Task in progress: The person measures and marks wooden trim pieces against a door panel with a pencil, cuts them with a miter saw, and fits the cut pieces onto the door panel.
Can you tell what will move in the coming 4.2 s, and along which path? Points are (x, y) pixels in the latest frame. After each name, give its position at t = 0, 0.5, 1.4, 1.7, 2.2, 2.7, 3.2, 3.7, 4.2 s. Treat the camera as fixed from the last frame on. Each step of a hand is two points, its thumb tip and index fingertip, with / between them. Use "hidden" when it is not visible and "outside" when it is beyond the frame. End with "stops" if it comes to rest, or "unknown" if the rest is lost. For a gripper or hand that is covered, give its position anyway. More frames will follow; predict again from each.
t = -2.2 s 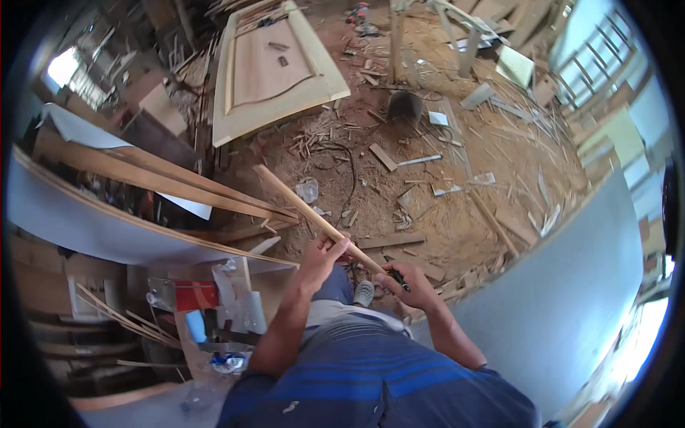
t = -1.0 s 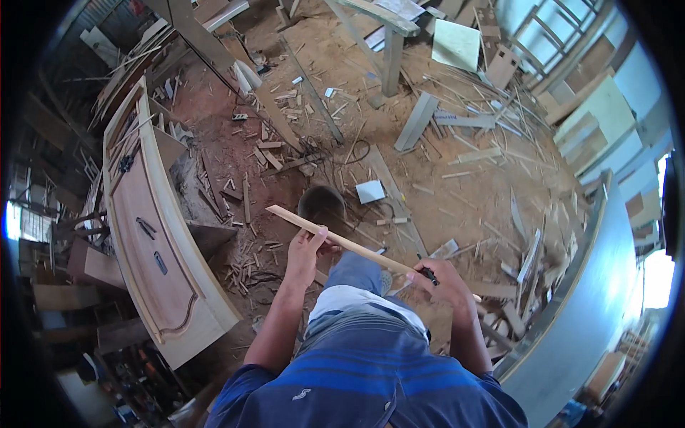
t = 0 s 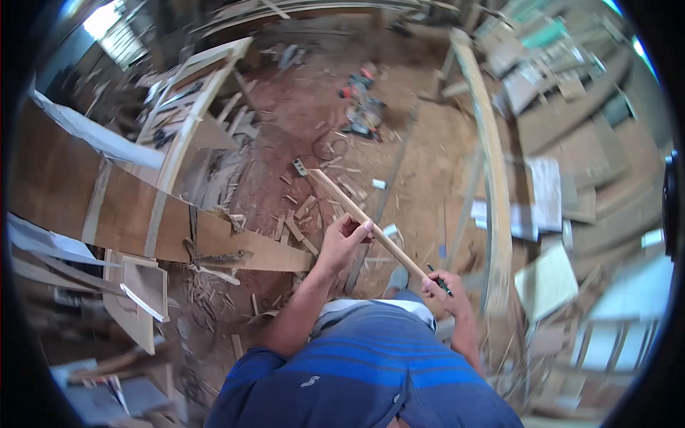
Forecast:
long wooden trim strip: (377, 231) (317, 134) (242, 72) (235, 70) (213, 78) (183, 98) (178, 103) stops
dark pencil: (441, 282) (395, 144) (282, 66) (270, 61) (235, 66) (204, 88) (197, 97) stops
hand saw: hidden (183, 96) (183, 96) (183, 96) (183, 99) (160, 124) stops
left hand: (366, 224)/(367, 224) (297, 127)/(300, 130) (236, 108)/(237, 111) (212, 95)/(210, 98) (201, 100)/(196, 99) (174, 121)/(171, 119) (182, 104)/(178, 107) (192, 104)/(179, 105) (191, 105)/(178, 106)
right hand: (425, 281)/(425, 282) (382, 156)/(385, 154) (275, 69)/(276, 70) (264, 65)/(265, 66) (230, 70)/(234, 71) (200, 90)/(202, 90) (194, 101)/(196, 97) stops

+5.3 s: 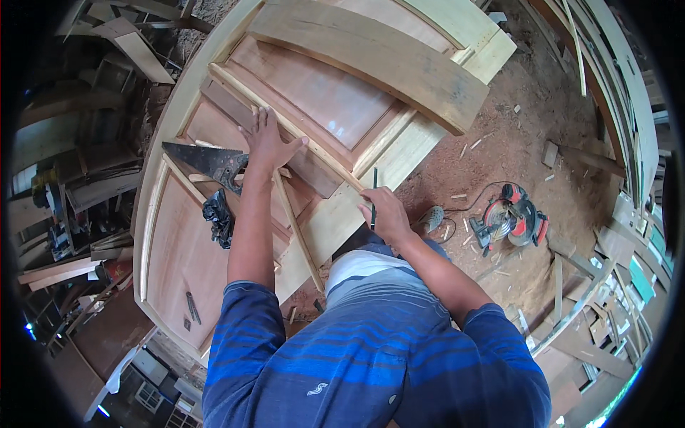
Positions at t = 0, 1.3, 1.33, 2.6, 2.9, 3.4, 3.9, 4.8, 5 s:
long wooden trim strip: (291, 128) (286, 129) (286, 129) outside outside outside (390, 1) outside outside
dark pencil: (374, 199) (368, 190) (369, 189) (534, 44) (483, 4) outside outside (410, 15) (410, 13)
left hand: (304, 142)/(266, 108) (302, 147)/(265, 113) (303, 147)/(266, 113) (483, 67)/(472, 51) (501, 57)/(483, 37) (476, 58)/(452, 53) (469, 58)/(458, 59) (462, 47)/(452, 52) (454, 44)/(448, 49)
right hand: (362, 207)/(365, 191) (354, 198)/(360, 184) (354, 197)/(360, 183) (521, 33)/(512, 25) (473, 1)/outside outside (389, 5)/outside (424, 23)/(411, 25) (426, 21)/(409, 22)

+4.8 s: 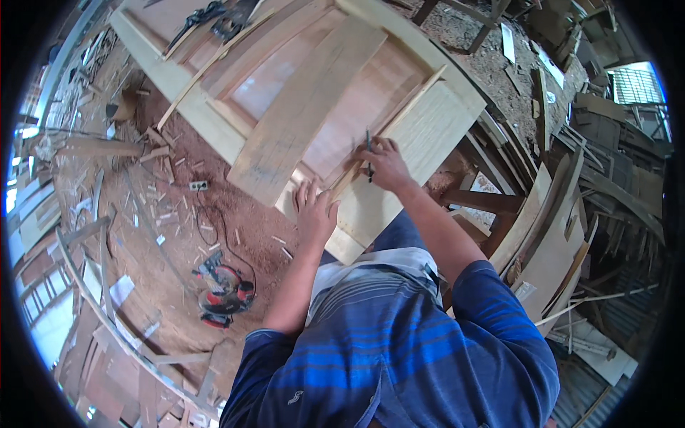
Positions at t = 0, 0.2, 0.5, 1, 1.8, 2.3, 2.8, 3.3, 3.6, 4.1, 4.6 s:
long wooden trim strip: (385, 131) (392, 125) (395, 124) (402, 130) (403, 130) (401, 127) (396, 138) (396, 149) (395, 145) (396, 148) (385, 145)
dark pencil: (369, 156) (370, 155) (450, 82) (458, 83) (458, 84) (454, 84) (459, 84) (465, 85) (467, 81) (469, 82) (418, 113)
left hand: (335, 203)/(328, 191) (339, 197)/(333, 190) (332, 207)/(327, 201) (326, 213)/(322, 207) (326, 215)/(322, 209) (324, 215)/(319, 209) (325, 220)/(302, 220) (330, 220)/(324, 219) (330, 215)/(326, 214) stops
right hand: (363, 170)/(358, 156) (363, 170)/(358, 152) (443, 74)/(447, 65) (447, 81)/(445, 78) (446, 83)/(445, 82) (443, 83)/(441, 81) (447, 85)/(446, 81) (457, 81)/(457, 78) (460, 78)/(461, 76) (459, 78)/(460, 77) (408, 121)/(403, 110)

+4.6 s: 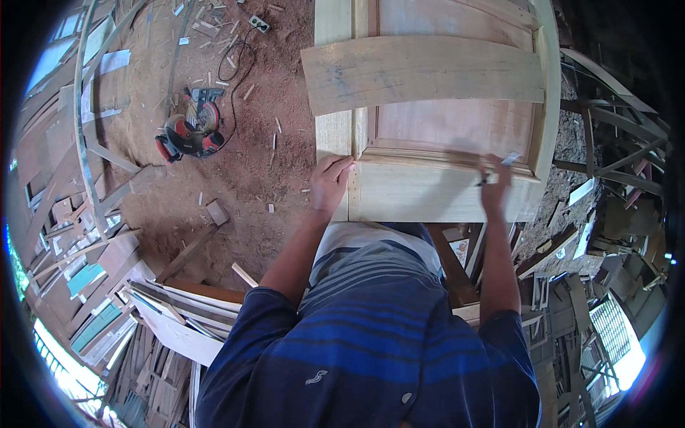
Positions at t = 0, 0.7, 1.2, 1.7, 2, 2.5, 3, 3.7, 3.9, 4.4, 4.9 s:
long wooden trim strip: (452, 167) (455, 166) (456, 161) (476, 169) (480, 170) (476, 172) (476, 170) (477, 169) (476, 169) (473, 168) (509, 202)
dark pencil: (495, 171) (440, 160) (404, 141) (465, 208) (552, 198) (538, 168) (538, 166) (537, 166) (536, 165) (550, 206) (604, 256)
left hand: (351, 165)/(350, 160) (392, 180)/(397, 173) (490, 176)/(495, 164) (483, 176)/(491, 168) (486, 177)/(490, 169) (482, 180)/(489, 171) (481, 180)/(487, 171) (482, 179)/(488, 170) (483, 178)/(489, 169) (495, 179)/(499, 172) (512, 214)/(525, 215)
right hand: (482, 166)/(488, 156) (427, 167)/(429, 160) (397, 164)/(401, 157) (462, 232)/(461, 219) (547, 186)/(540, 184) (536, 160)/(529, 172) (536, 159)/(528, 172) (535, 158)/(527, 172) (534, 158)/(526, 170) (557, 197)/(543, 197) (602, 237)/(598, 222)

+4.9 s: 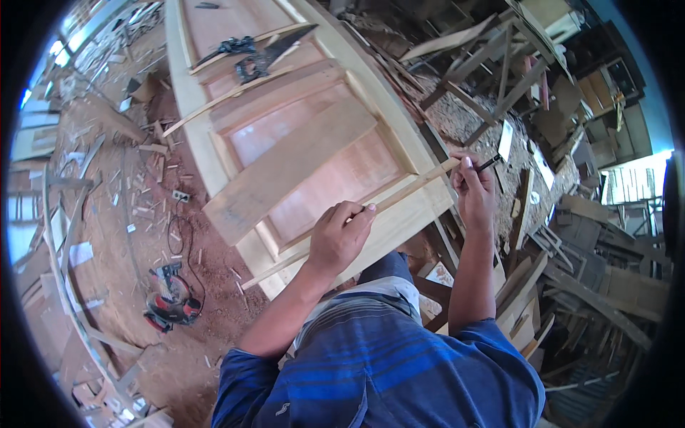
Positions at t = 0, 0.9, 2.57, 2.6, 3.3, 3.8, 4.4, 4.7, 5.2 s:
long wooden trim strip: (359, 213) (184, 321) (99, 271) (100, 274) (91, 268) (84, 234) (116, 232) (150, 243) (170, 255)
dark pencil: (484, 166) (289, 228) hidden hidden hidden hidden hidden hidden hidden
left hand: (370, 218)/(373, 210) (189, 320)/(181, 318) (102, 270)/(101, 274) (100, 270)/(100, 275) (91, 273)/(93, 278) (89, 251)/(90, 254) (118, 248)/(121, 248) (152, 260)/(155, 261) (170, 267)/(174, 262)
right hand: (465, 159)/(452, 155) (293, 237)/(295, 233) (96, 202)/(98, 196) (91, 206)/(93, 200) (80, 253)/(82, 254) (76, 238)/(79, 240) (82, 245)/(82, 243) (150, 327)/(153, 335) (166, 332)/(166, 331)

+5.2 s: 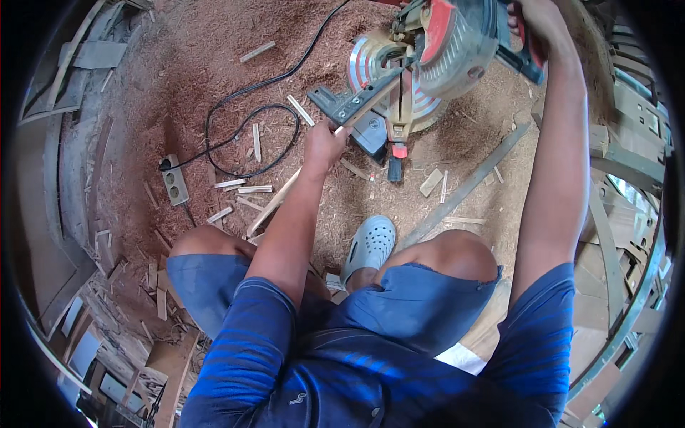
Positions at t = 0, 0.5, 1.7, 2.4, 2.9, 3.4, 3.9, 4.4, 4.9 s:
red and grey miter saw: (428, 59) (428, 84) (426, 94) (423, 100) stops
right hand: outside (545, 75)/(504, 71) (535, 93)/(497, 97) (527, 112)/(492, 110) (524, 116)/(491, 112) (521, 120)/(487, 115) (522, 122)/(488, 116) (519, 124)/(485, 118) (512, 133)/(481, 124)

